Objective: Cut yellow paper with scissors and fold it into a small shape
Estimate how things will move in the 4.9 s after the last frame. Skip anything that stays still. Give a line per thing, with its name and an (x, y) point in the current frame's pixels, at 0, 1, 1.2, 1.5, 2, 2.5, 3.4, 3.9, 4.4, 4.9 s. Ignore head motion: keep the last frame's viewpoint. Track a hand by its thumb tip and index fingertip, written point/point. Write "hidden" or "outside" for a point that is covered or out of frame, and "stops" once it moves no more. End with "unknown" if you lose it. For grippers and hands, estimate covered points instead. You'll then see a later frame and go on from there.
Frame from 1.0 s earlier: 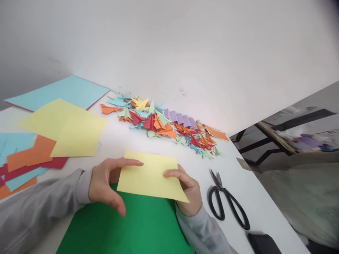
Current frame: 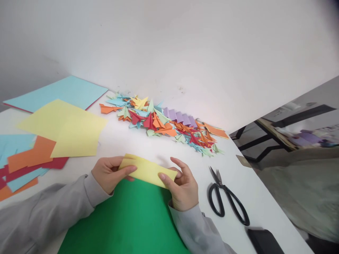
left hand: (138, 167)/(138, 162) (138, 163)/(135, 162) (138, 162)/(135, 161) (138, 162)/(136, 161) (138, 158)/(134, 162) stops
right hand: (160, 173)/(170, 160) (159, 174)/(164, 168) (159, 173)/(164, 168) (159, 173)/(164, 168) (159, 172)/(166, 168) (159, 173)/(166, 168) (159, 173)/(166, 166) (166, 167)/(167, 168) (167, 166)/(168, 172) (166, 166)/(167, 172)

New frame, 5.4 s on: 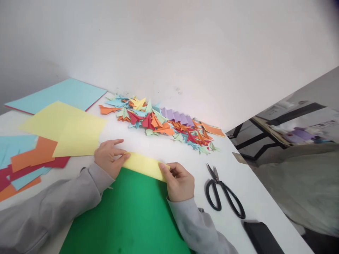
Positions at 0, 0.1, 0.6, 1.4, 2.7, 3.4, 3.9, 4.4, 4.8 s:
left hand: (127, 152)/(127, 154) (127, 153)/(126, 154) (138, 177)/(145, 169) stops
right hand: (161, 163)/(162, 169) (160, 163)/(161, 170) (159, 162)/(161, 169) (162, 173)/(164, 164) (159, 176)/(160, 167) stops

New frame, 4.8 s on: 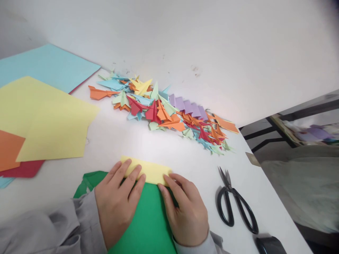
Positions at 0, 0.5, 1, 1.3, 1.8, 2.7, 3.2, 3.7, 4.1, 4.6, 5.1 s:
left hand: (135, 189)/(145, 177) (135, 190)/(145, 176) (138, 189)/(145, 176) (137, 188)/(145, 176) (138, 188)/(146, 176) (137, 188)/(146, 176) (136, 189)/(146, 177) (135, 188)/(145, 176) (137, 189)/(144, 176) (138, 191)/(144, 176) (141, 195)/(145, 177)
right hand: (165, 187)/(164, 177) (164, 185)/(165, 176) (163, 187)/(165, 176) (162, 187)/(165, 176) (161, 187)/(164, 176) (162, 186)/(164, 176) (163, 186)/(164, 176) (162, 185)/(165, 176) (159, 187)/(164, 175) (156, 188)/(163, 175) (152, 192)/(162, 176)

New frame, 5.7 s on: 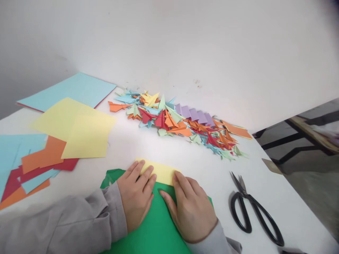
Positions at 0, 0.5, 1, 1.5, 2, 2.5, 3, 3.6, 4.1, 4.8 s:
left hand: (153, 190)/(157, 175) (155, 194)/(160, 181) (152, 190)/(157, 179) (151, 191)/(156, 180) (155, 196)/(158, 174) (157, 197)/(157, 174) (157, 195)/(157, 174) (156, 196)/(157, 174) (157, 201)/(162, 178) (161, 218)/(161, 180)
right hand: (162, 190)/(171, 176) (162, 191)/(171, 176) (163, 191)/(170, 177) (163, 192)/(170, 176) (162, 191)/(171, 176) (162, 191)/(171, 176) (164, 193)/(173, 178) (164, 193)/(172, 179) (165, 193)/(172, 177) (161, 197)/(170, 174)

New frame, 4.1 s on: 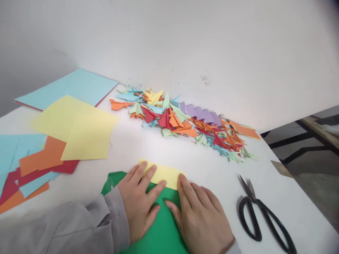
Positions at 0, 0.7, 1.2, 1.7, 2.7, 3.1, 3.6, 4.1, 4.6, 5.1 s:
left hand: (161, 206)/(167, 182) (166, 225)/(166, 183) (167, 230)/(168, 182) (169, 230)/(166, 182) (170, 232)/(167, 184) (169, 234)/(164, 183) (156, 217)/(139, 172) (161, 209)/(164, 188) (158, 197)/(161, 188) (161, 180)/(156, 181)
right hand: (170, 198)/(177, 180) (165, 202)/(175, 178) (156, 213)/(167, 179) (159, 213)/(171, 180) (159, 217)/(167, 185) (158, 215)/(167, 185) (158, 213)/(166, 184) (163, 202)/(166, 185) (183, 194)/(185, 189) (169, 183)/(165, 181)

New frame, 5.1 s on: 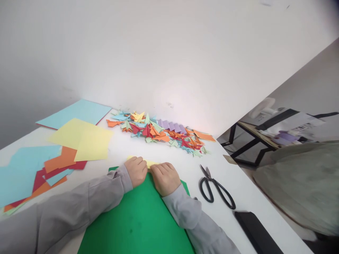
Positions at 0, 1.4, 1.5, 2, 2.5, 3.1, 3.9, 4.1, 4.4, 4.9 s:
small yellow paper sheet: (149, 164) (149, 163) (150, 162) (152, 160) (150, 162) (150, 162) (160, 152) (153, 154) (151, 156) (150, 162)
left hand: (147, 168)/(145, 171) (144, 163)/(146, 164) (142, 161)/(144, 162) (139, 158)/(142, 159) (144, 164)/(147, 161) (144, 162)/(144, 163) (138, 154)/(137, 155) (144, 159)/(142, 154) (142, 157)/(144, 150) (147, 166)/(150, 168)
right hand: (152, 169)/(150, 170) (156, 169)/(153, 166) (160, 167)/(157, 165) (169, 162)/(165, 160) (155, 166)/(150, 165) (158, 164)/(155, 165) (168, 158)/(165, 159) (163, 161)/(161, 160) (161, 162)/(158, 160) (153, 169)/(149, 167)

